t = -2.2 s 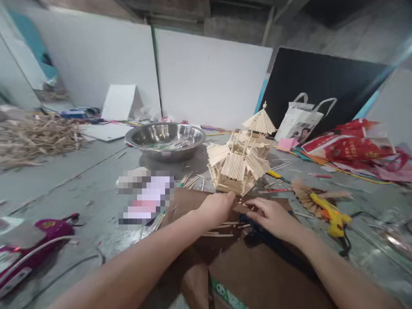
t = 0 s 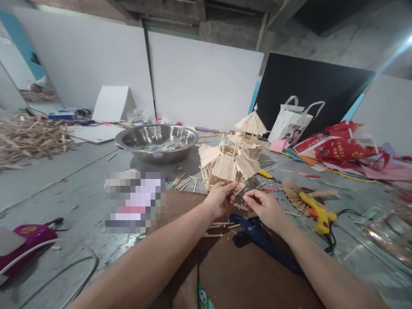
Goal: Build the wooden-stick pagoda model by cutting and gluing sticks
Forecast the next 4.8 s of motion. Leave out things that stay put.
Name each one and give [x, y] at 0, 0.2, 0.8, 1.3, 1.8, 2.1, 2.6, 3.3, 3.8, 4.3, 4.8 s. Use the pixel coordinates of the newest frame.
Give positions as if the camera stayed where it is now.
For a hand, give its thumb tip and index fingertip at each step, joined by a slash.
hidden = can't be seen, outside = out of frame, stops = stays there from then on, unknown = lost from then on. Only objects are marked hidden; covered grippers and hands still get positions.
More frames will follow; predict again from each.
short wooden stick: [239, 189] [239, 189] [240, 190] [223, 206] [228, 219] [228, 219] [228, 219] [228, 219] [228, 219] [228, 219] hidden
short wooden stick: hidden hidden hidden hidden hidden hidden hidden hidden [241, 199] [244, 197] [253, 192]
left hand: [237, 183]/[233, 186] [237, 184]/[236, 185] [239, 188]/[235, 193] [216, 209]/[214, 211] [191, 193]/[192, 192] [188, 183]/[186, 181] [195, 186]/[193, 186] [236, 217]/[234, 220] [200, 196]/[205, 198] [244, 201]/[240, 205] [244, 195]/[243, 203]
right hand: [245, 198]/[242, 201] [246, 197]/[243, 201] [254, 199]/[250, 200] [243, 229]/[240, 220] [249, 212]/[247, 213] [246, 213]/[245, 214] [245, 213]/[243, 214] [238, 215]/[233, 215] [250, 200]/[248, 205] [249, 196]/[248, 200] [250, 195]/[245, 194]

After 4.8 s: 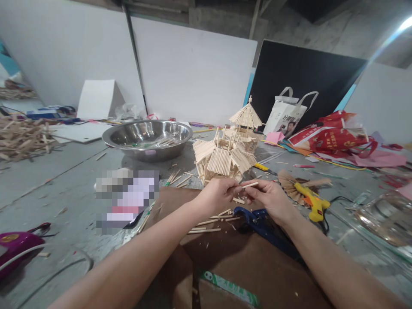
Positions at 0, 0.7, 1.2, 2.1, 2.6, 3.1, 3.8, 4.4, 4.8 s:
short wooden stick: [248, 185] [249, 185] [249, 181] [249, 180] [244, 174] [248, 186] [247, 191] [244, 195] [264, 179]
left hand: [240, 189]/[239, 197] [243, 191]/[242, 197] [244, 187]/[242, 199] [245, 186]/[245, 196] [242, 180]/[242, 187] [244, 189]/[237, 201] [248, 187]/[245, 202] [248, 189]/[247, 205] [249, 201]/[238, 214]
right hand: [246, 189]/[241, 188] [246, 191]/[243, 192] [247, 189]/[244, 190] [247, 190]/[248, 192] [251, 184]/[248, 187] [253, 184]/[250, 182] [256, 186]/[252, 185] [254, 188]/[250, 187] [272, 173]/[270, 172]

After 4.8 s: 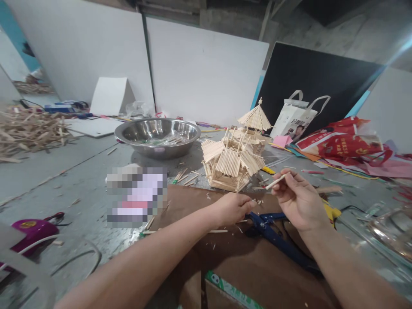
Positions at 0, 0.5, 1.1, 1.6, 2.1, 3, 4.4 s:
short wooden stick: [276, 181] [256, 183] [259, 189] [244, 184] [244, 185] [242, 186] [241, 188]
left hand: [259, 204]/[247, 215] [257, 195]/[267, 198] [262, 197]/[262, 206] [243, 181]/[245, 189] [242, 178]/[242, 186] [225, 174]/[222, 185] [212, 169]/[209, 176]
right hand: [284, 176]/[282, 175] [264, 198]/[260, 192] [258, 187]/[255, 188] [251, 188]/[245, 188] [249, 188]/[245, 187] [246, 181]/[243, 187] [244, 184]/[242, 189]

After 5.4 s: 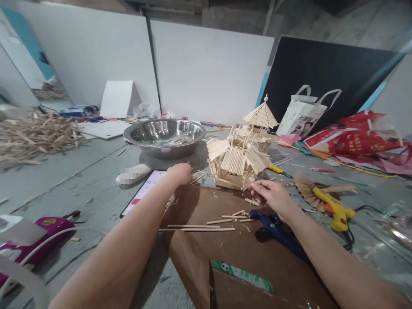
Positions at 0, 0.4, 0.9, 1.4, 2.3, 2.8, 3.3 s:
short wooden stick: [247, 187] [249, 185] [252, 182] [250, 184] [220, 161] stops
short wooden stick: hidden [236, 190] [228, 195] [221, 206] stops
left hand: [189, 177]/[188, 178] [227, 197]/[222, 200] [217, 197]/[216, 202] [245, 187]/[245, 191] [220, 162]/[218, 168] stops
right hand: [251, 183]/[248, 188] [241, 197]/[237, 194] [257, 180]/[257, 184] [254, 180]/[253, 184] [250, 184]/[248, 188] [251, 182]/[249, 187] [253, 181]/[250, 186]

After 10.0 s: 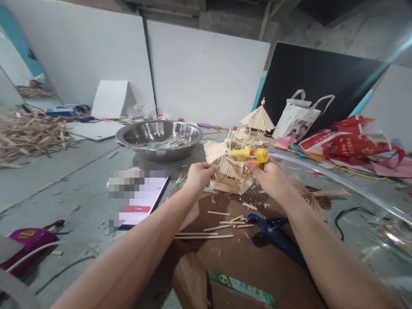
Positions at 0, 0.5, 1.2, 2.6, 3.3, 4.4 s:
yellow hot glue gun: [254, 156] [250, 158] [250, 158] [270, 149] stops
short wooden stick: hidden hidden hidden [184, 177] [185, 175] [202, 176]
left hand: [219, 167]/[216, 174] [219, 167]/[214, 173] [220, 168]/[214, 173] [180, 175]/[181, 175] [182, 179]/[182, 179] [206, 175]/[203, 176]
right hand: [248, 163]/[250, 173] [244, 164]/[243, 168] [243, 165]/[243, 170] [264, 155]/[261, 162] stops

